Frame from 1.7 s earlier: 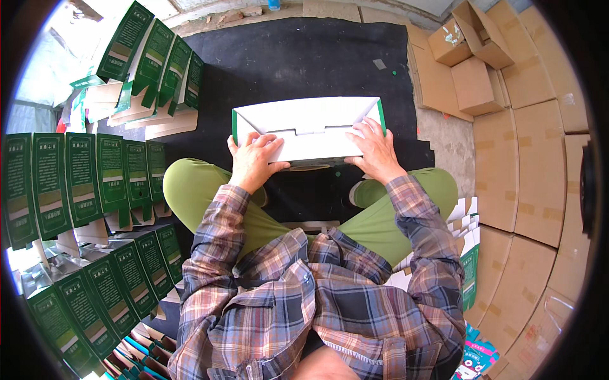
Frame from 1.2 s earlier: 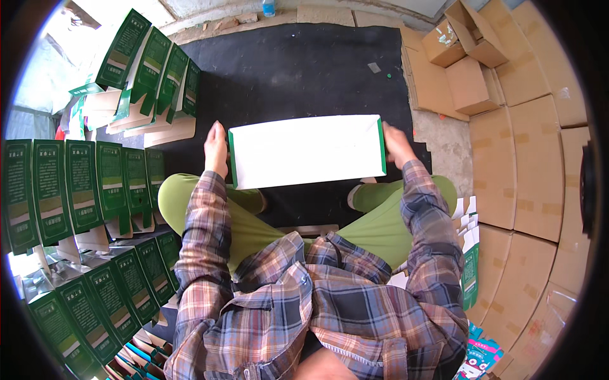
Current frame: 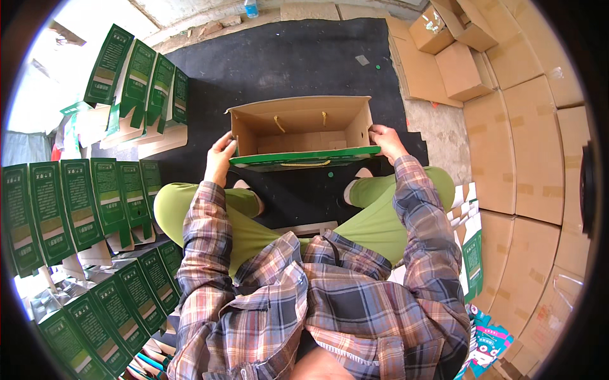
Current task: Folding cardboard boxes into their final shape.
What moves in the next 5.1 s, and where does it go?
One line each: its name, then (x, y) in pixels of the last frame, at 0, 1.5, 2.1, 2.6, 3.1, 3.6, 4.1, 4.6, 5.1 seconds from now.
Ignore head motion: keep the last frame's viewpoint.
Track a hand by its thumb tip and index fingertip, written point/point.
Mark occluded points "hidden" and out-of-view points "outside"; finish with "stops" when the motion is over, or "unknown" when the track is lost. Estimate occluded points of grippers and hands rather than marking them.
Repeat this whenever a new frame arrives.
green and white cardboard gift box: (301, 133) (301, 133) (303, 128) (237, 50) (145, 160) (197, 184) (189, 182) (178, 178) (173, 164)
green and white cardboard gift box: (469, 255) (469, 255) (469, 255) (469, 255) (469, 255) (469, 255) (469, 255) (469, 255) (449, 269)
left hand: (237, 140)/(235, 131) (273, 165)/(273, 132) (286, 163)/(282, 132) (240, 110)/(204, 97) (163, 203)/(162, 192) (198, 207)/(207, 200) (190, 202)/(198, 194) (182, 202)/(193, 195) (175, 199)/(183, 199)
right hand: (368, 129)/(365, 124) (347, 156)/(339, 127) (347, 151)/(346, 114) (430, 107)/(433, 94) (421, 102)/(421, 93) (424, 109)/(424, 101) (438, 118)/(438, 108) (449, 196)/(452, 190) (412, 267)/(414, 262)

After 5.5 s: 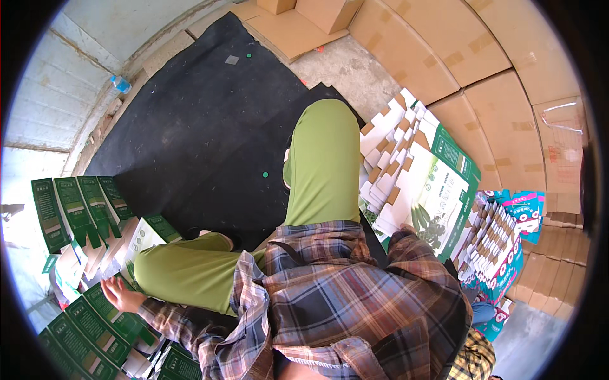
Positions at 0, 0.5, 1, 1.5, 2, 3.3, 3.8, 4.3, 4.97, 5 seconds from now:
green and white cardboard gift box: (435, 188) (438, 186) (411, 107) (157, 175) (162, 191) (153, 184) (135, 194) (151, 197) (142, 199) (146, 197)
left hand: (109, 273)/(105, 269) (167, 198)/(165, 189) (174, 195)/(171, 187) (130, 210)/(116, 197) (138, 210)/(136, 206) (126, 222)/(105, 225) (170, 207)/(148, 193) (183, 214)/(158, 196) (181, 230)/(148, 197) (177, 221)/(148, 195)
right hand: (401, 219)/(401, 220) (423, 210)/(416, 206) (433, 140)/(423, 137) (332, 72)/(310, 81) (276, 64)/(275, 74) (262, 101)/(246, 80) (266, 104)/(251, 81) (244, 140)/(231, 118) (240, 124)/(231, 114) (240, 122)/(232, 113)

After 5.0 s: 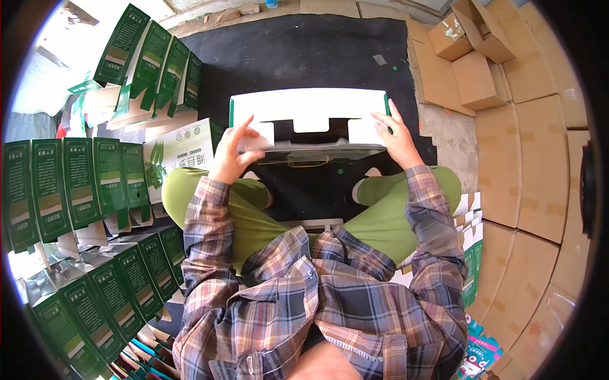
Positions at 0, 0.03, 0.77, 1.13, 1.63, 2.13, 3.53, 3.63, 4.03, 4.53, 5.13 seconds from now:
green and white cardboard gift box: (308, 126) (309, 126) (312, 126) (317, 131) (319, 105) (314, 103) (320, 121) (321, 124) (317, 127) (317, 122) (317, 119)
left hand: (268, 167)/(256, 113) (266, 156)/(254, 111) (283, 157)/(278, 127) (235, 110)/(226, 100) (216, 110)/(227, 103) (236, 124)/(243, 121) (248, 139)/(241, 111) (250, 143)/(241, 113) (251, 145)/(239, 113) (257, 148)/(249, 108) (267, 128)/(260, 112)
right hand: (375, 124)/(373, 110) (376, 123)/(374, 110) (364, 153)/(362, 122) (397, 106)/(397, 97) (410, 103)/(398, 104) (388, 123)/(383, 120) (391, 134)/(387, 122) (392, 131)/(392, 122) (386, 135)/(396, 114) (378, 142)/(386, 112) (377, 110)/(376, 109)

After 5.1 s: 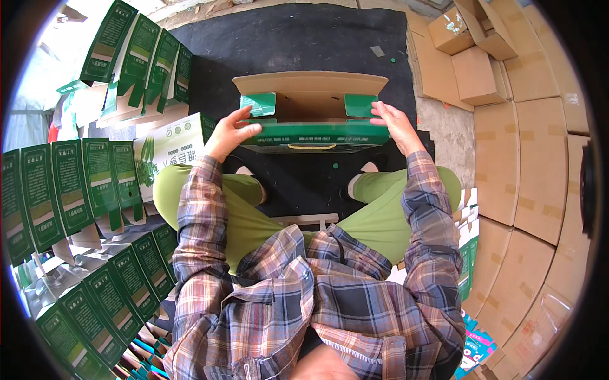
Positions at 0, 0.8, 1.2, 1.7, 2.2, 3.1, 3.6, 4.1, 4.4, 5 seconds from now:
green and white cardboard gift box: (312, 114) (312, 114) (317, 106) (312, 90) (143, 83) (156, 159) (138, 162) (147, 156) stops
green and white cardboard gift box: (466, 255) (466, 255) (466, 255) (466, 255) (466, 255) (466, 255) (466, 255) (454, 283) stops
left hand: (259, 125)/(251, 106) (274, 145)/(279, 110) (290, 144)/(294, 108) (295, 128)/(282, 96) (125, 135)/(128, 124) (151, 190)/(158, 179) (142, 191)/(147, 187) (138, 129)/(130, 120) (241, 109)/(242, 97) (253, 118)/(255, 109)
right hand: (375, 105)/(374, 103) (361, 143)/(357, 112) (360, 143)/(357, 106) (400, 108)/(407, 84) (427, 103)/(428, 90) (459, 151)/(461, 143) (402, 203)/(406, 201) (389, 273)/(389, 276) (389, 277)/(388, 275) (405, 283)/(405, 277)

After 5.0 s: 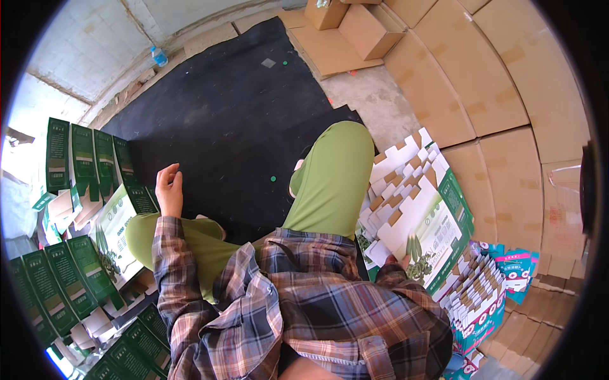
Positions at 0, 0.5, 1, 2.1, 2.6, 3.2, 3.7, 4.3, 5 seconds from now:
green and white cardboard gift box: (428, 226) (430, 146) (235, 134) (210, 153) (185, 146) (221, 149) (207, 157) (213, 156) (203, 156)
left hand: (179, 171)/(177, 162) (186, 166)/(184, 157) (147, 177)/(124, 160) (155, 186)/(153, 177) (131, 189)/(129, 183) (140, 181)/(117, 158) (183, 186)/(179, 176) (131, 188)/(121, 182) (183, 176)/(175, 160)
right hand: (409, 251)/(406, 246) (441, 187)/(435, 182) (373, 105)/(351, 106) (284, 96)/(309, 59) (302, 99)/(294, 68) (308, 109)/(303, 85) (308, 113)/(304, 90) (279, 126)/(278, 115) (269, 125)/(270, 111)

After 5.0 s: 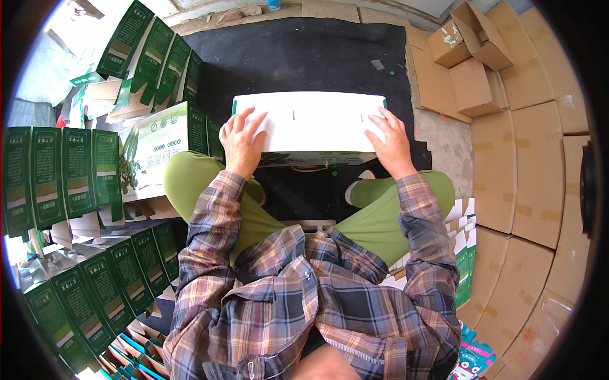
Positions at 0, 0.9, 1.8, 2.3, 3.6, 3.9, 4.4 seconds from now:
green and white cardboard gift box: (310, 128) (311, 129) (316, 104) (318, 118) (315, 116) stops
left hand: (264, 131)/(265, 111) (277, 143)/(269, 115) (223, 103)/(240, 104) (243, 116)/(247, 118) (272, 110)/(270, 88) (270, 117)/(260, 107) (260, 123)/(255, 104)
right hand: (369, 130)/(373, 118) (363, 131)/(374, 110) (399, 112)/(392, 112) (382, 132)/(379, 133) (372, 132)/(377, 117) (369, 116)/(369, 113) (366, 132)/(370, 108)

